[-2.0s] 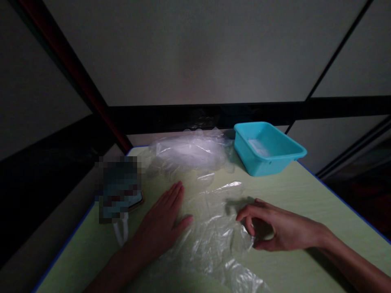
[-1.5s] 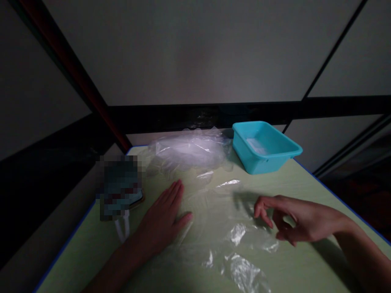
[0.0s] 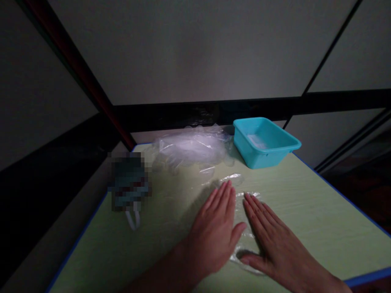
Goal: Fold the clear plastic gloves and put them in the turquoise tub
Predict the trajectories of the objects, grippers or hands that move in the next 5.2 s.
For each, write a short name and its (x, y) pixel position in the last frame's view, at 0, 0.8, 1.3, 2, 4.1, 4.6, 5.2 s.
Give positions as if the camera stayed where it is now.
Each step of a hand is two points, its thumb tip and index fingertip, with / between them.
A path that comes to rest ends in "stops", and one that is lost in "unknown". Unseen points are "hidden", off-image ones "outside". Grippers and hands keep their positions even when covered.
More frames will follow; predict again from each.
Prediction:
clear plastic glove: (211, 221) (213, 223) (213, 223) (213, 223) (214, 222) (215, 216) (236, 246)
left hand: (243, 225)/(237, 191) (196, 222)/(197, 196) (221, 224)/(216, 192) (240, 225)/(231, 197) (186, 253)/(199, 237) (186, 244)/(197, 236) (172, 253)/(182, 250)

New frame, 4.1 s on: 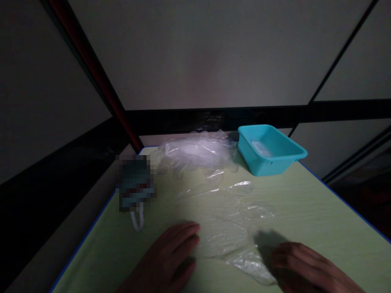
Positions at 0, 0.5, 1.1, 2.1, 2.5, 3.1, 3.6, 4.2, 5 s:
clear plastic glove: (217, 228) (218, 222) (239, 252) (209, 223) stops
left hand: (188, 258)/(201, 242) (188, 248)/(199, 241) (177, 255)/(185, 252) (182, 194)/(180, 184) (195, 210)/(202, 195) (195, 211)/(203, 198) (194, 211)/(203, 199) (195, 212)/(204, 200) (239, 198)/(229, 179)

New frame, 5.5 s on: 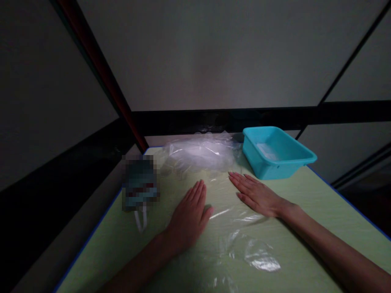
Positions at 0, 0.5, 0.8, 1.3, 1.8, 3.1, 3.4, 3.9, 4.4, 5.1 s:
left hand: (211, 209)/(207, 188) (200, 211)/(194, 190) (201, 210)/(193, 190) (203, 215)/(194, 192) (219, 221)/(211, 191) (199, 220)/(195, 195) (200, 220)/(195, 196) (199, 217)/(195, 192) (232, 264)/(231, 223) (179, 227)/(180, 199)
right hand: (238, 195)/(229, 178) (246, 187)/(240, 168) (238, 220)/(231, 191) (251, 235)/(247, 201) (251, 236)/(247, 202) (258, 236)/(258, 203) (232, 276)/(229, 227) outside/(239, 239) outside/(237, 240) outside/(242, 235)

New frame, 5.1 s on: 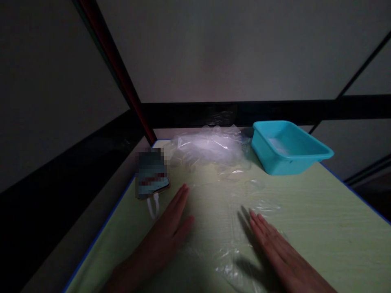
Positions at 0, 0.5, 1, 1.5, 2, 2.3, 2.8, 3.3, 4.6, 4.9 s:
clear plastic glove: (226, 225) (219, 220) (218, 218) (217, 218) (218, 218) (218, 219) (218, 221) stops
left hand: (190, 215)/(190, 189) (193, 191)/(194, 175) (191, 185)/(191, 175) (191, 186)/(191, 175) (191, 185)/(189, 174) (192, 186)/(191, 174) (199, 186)/(195, 174) (201, 190)/(199, 181) (198, 189)/(197, 191) (197, 188)/(197, 192)
right hand: (259, 284)/(254, 225) (231, 206)/(221, 186) (231, 211)/(222, 191) (231, 212)/(220, 193) (231, 212)/(220, 193) (228, 203)/(218, 189) (202, 187)/(199, 179) (204, 190)/(198, 178) (204, 186)/(201, 174) (204, 186)/(202, 174)

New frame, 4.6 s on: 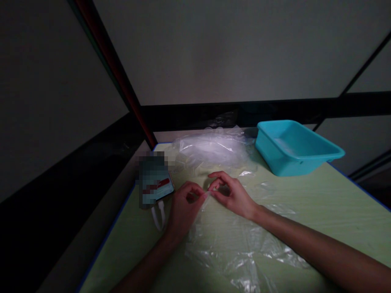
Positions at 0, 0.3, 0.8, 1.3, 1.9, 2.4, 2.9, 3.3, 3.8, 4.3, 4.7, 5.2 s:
left hand: (205, 194)/(204, 197) (204, 193)/(204, 198) (202, 192)/(206, 197) (204, 196)/(205, 198) (205, 193)/(210, 191) (207, 191)/(211, 195) (205, 193)/(207, 197) (206, 193)/(209, 191) (203, 192)/(206, 185) (207, 195)/(215, 190) (205, 194)/(213, 188) (200, 195)/(204, 188)

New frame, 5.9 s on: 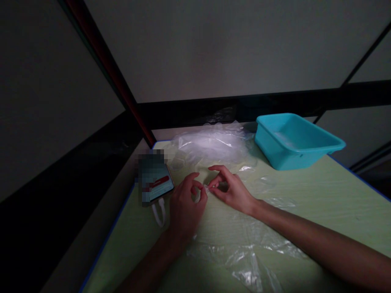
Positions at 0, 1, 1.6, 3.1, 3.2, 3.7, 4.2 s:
left hand: (200, 189)/(201, 176) (203, 187)/(204, 179) (204, 192)/(211, 180) (201, 190)/(206, 182) (199, 190)/(204, 181) (205, 190)/(208, 180) (202, 188)/(203, 178)

